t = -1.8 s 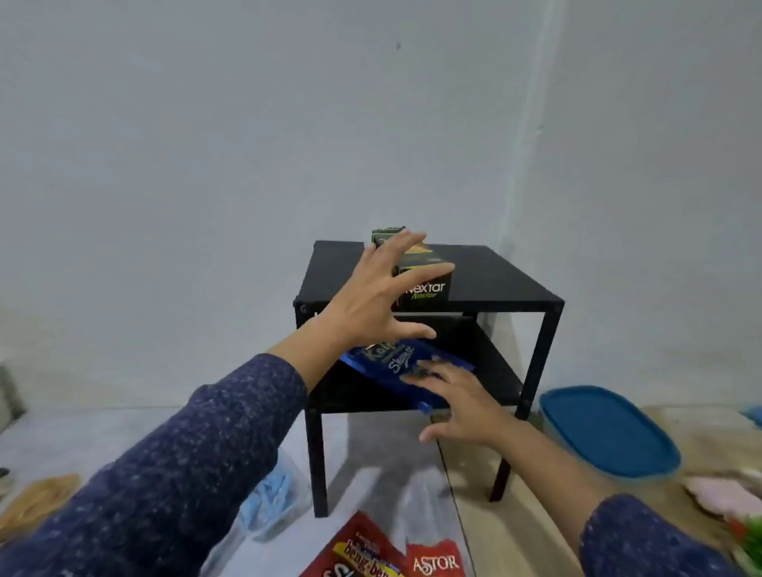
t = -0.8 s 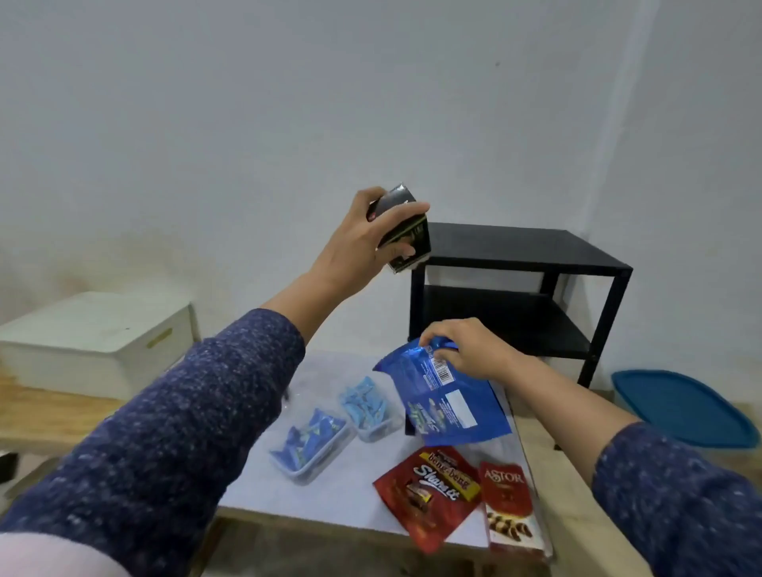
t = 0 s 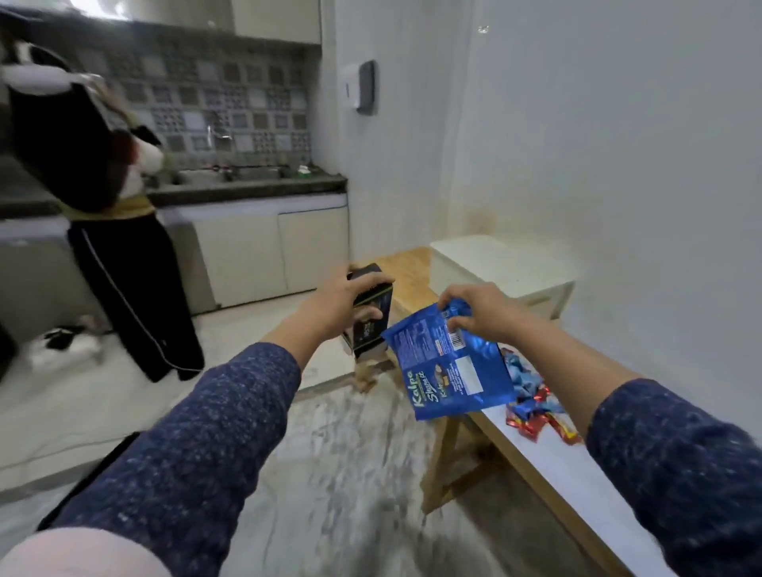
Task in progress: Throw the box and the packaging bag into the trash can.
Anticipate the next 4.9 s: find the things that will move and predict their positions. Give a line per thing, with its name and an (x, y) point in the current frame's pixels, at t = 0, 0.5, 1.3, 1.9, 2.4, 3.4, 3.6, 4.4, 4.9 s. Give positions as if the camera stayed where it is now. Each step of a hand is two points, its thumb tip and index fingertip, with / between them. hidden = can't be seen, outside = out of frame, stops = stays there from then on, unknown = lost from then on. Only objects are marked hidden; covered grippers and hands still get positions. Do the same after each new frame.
black Nextar box: (369, 312) (176, 332) (52, 438) (100, 461) hidden hidden hidden hidden hidden
blue Kalpa packaging bag: (448, 362) (282, 303) (93, 381) (79, 385) (67, 388) hidden hidden hidden hidden
left hand: (378, 314)/(388, 278) (188, 328)/(182, 302) (62, 432)/(47, 420) (88, 458)/(64, 465) (39, 292)/(18, 299) (325, 212)/(321, 210) (409, 235)/(407, 231) outside outside
right hand: (447, 323)/(440, 307) (278, 291)/(269, 286) (102, 384)/(77, 392) (110, 429)/(99, 425) (82, 284)/(99, 282) (368, 227)/(390, 228) (457, 262)/(485, 266) outside outside

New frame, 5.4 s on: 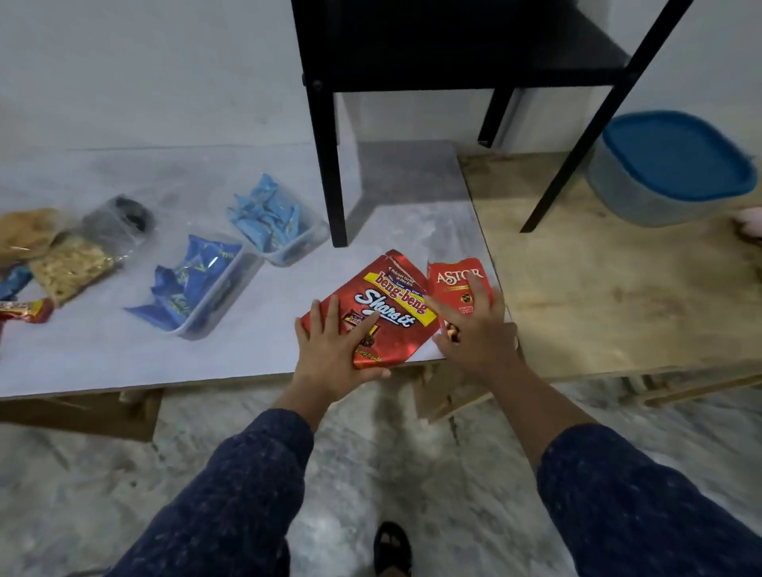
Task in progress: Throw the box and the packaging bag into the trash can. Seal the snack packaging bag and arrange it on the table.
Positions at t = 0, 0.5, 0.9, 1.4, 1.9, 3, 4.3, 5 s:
red Beng-Beng packaging bag: (376, 312) (359, 317) (165, 336) hidden hidden hidden hidden hidden
red Astor box: (461, 297) (419, 291) (213, 282) hidden hidden hidden hidden hidden
left hand: (394, 368)/(376, 311) (356, 341)/(370, 302) (124, 324)/(136, 300) unknown
right hand: (437, 335)/(430, 296) (407, 326)/(393, 294) (204, 322)/(187, 283) unknown

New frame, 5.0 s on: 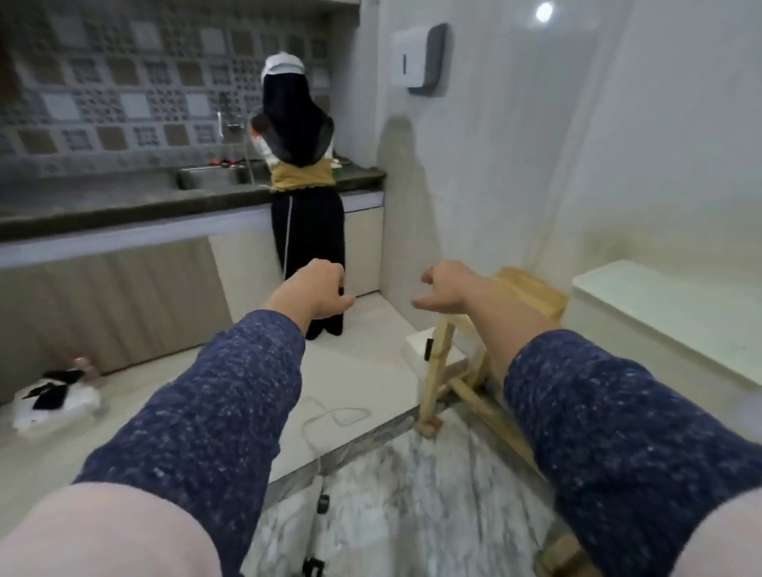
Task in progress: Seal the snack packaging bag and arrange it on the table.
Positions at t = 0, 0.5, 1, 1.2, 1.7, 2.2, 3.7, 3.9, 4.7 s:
left hand: (353, 295)/(338, 283) (679, 335)/(653, 313) outside outside outside outside outside outside outside
right hand: (411, 298)/(426, 281) outside outside outside outside outside outside outside outside

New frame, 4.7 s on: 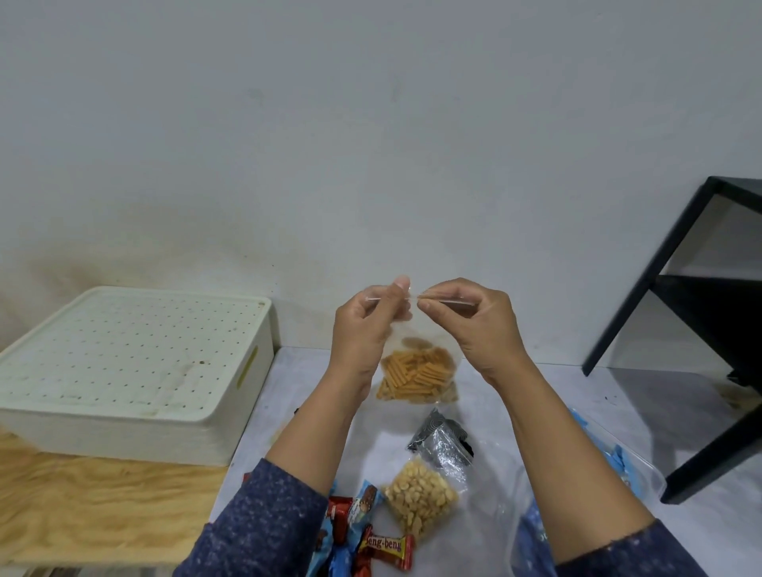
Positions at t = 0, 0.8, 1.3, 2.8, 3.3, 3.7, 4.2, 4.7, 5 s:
zip bag of orange ridged snacks: (417, 355) (403, 348) (377, 346) (383, 365) stops
zip bag of pastel snacks: (297, 428) (297, 428) (297, 428) (297, 428) (317, 421) (342, 359) (386, 317) (401, 321) (417, 325)
left hand: (407, 282)/(409, 296) (385, 280)/(386, 275) (386, 330)/(390, 309) (321, 398)/(311, 377) (310, 415)/(311, 386) (329, 319)/(336, 309) (360, 272)/(360, 271) (372, 273)/(378, 276) (396, 277)/(399, 277)
right hand: (419, 304)/(420, 300) (413, 312)/(410, 260) (399, 322)/(396, 303) (353, 392)/(362, 378) (318, 409)/(321, 393) (356, 349)/(347, 326) (415, 271)/(411, 274) (432, 276)/(429, 281) (437, 278)/(435, 282)

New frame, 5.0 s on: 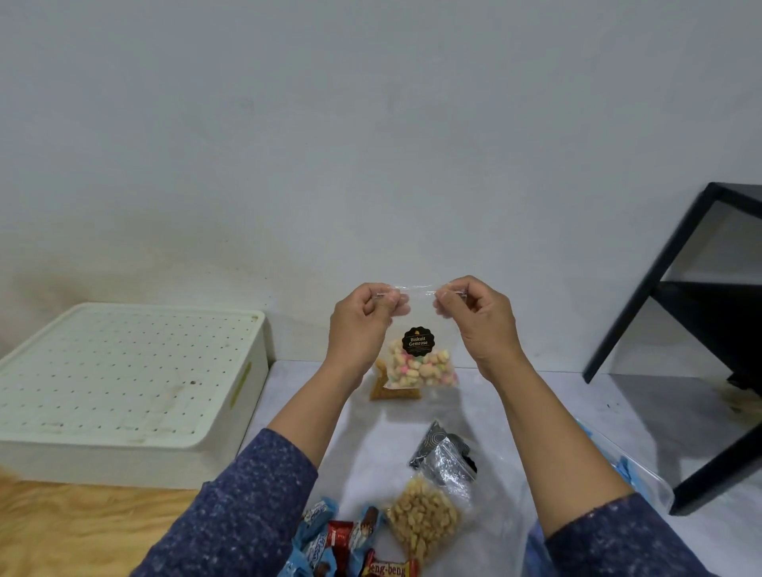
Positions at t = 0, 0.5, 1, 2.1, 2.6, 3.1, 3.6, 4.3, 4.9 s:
zip bag of pastel snacks: (419, 343) (423, 350) (420, 353) (404, 364) (464, 370) (453, 371) (460, 373) stops
zip bag of peanuts: (426, 509) (426, 509) (426, 509) (426, 509) (426, 509) (426, 509) (426, 509) (428, 476) (412, 373)
left hand: (396, 293)/(399, 294) (414, 298)/(414, 299) (416, 299)/(407, 294) (388, 312)/(398, 315) (447, 352)/(465, 327) (441, 354)/(449, 342) (451, 359)/(452, 348) (421, 432)/(428, 428) (385, 328)/(390, 329)
right hand: (439, 294)/(437, 298) (429, 301)/(429, 301) (421, 308)/(422, 307) (422, 348)/(403, 326) (483, 353)/(471, 336) (473, 356)/(461, 342) (489, 366)/(482, 350) (457, 457)/(462, 456) (452, 342)/(454, 347)

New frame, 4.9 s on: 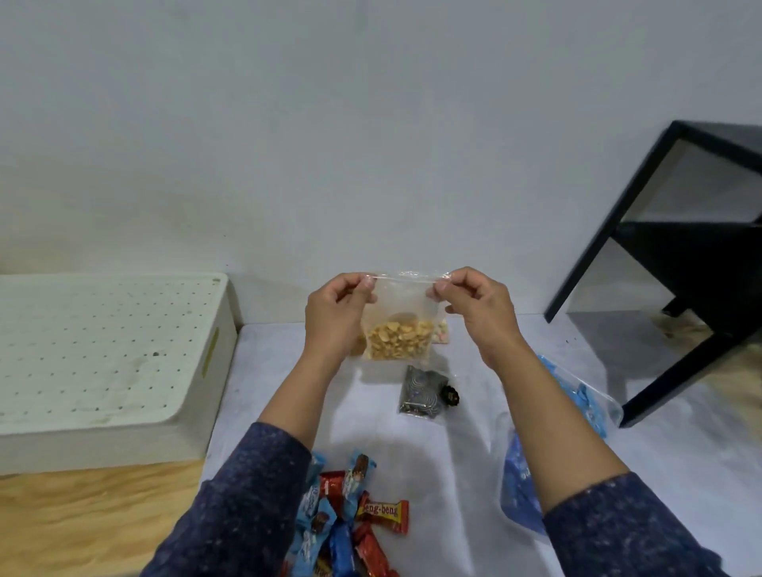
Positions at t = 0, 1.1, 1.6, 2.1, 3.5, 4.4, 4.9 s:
zip bag of peanuts: (400, 321) (411, 327) (422, 332) (409, 333) (368, 333) (367, 326) (367, 326)
zip bag of dark snacks: (427, 393) (427, 393) (427, 393) (427, 393) (427, 393) (429, 390) (430, 413)
left hand: (367, 279)/(372, 279) (411, 270)/(413, 271) (418, 270)/(420, 278) (395, 282)/(407, 274) (355, 320)/(359, 311) (428, 373)/(432, 357) (439, 395)/(425, 364)
right hand: (438, 288)/(442, 292) (423, 276)/(424, 276) (424, 284)/(429, 283) (421, 278)/(415, 270) (382, 315)/(374, 304) (450, 393)/(468, 375) (449, 393)/(460, 387)

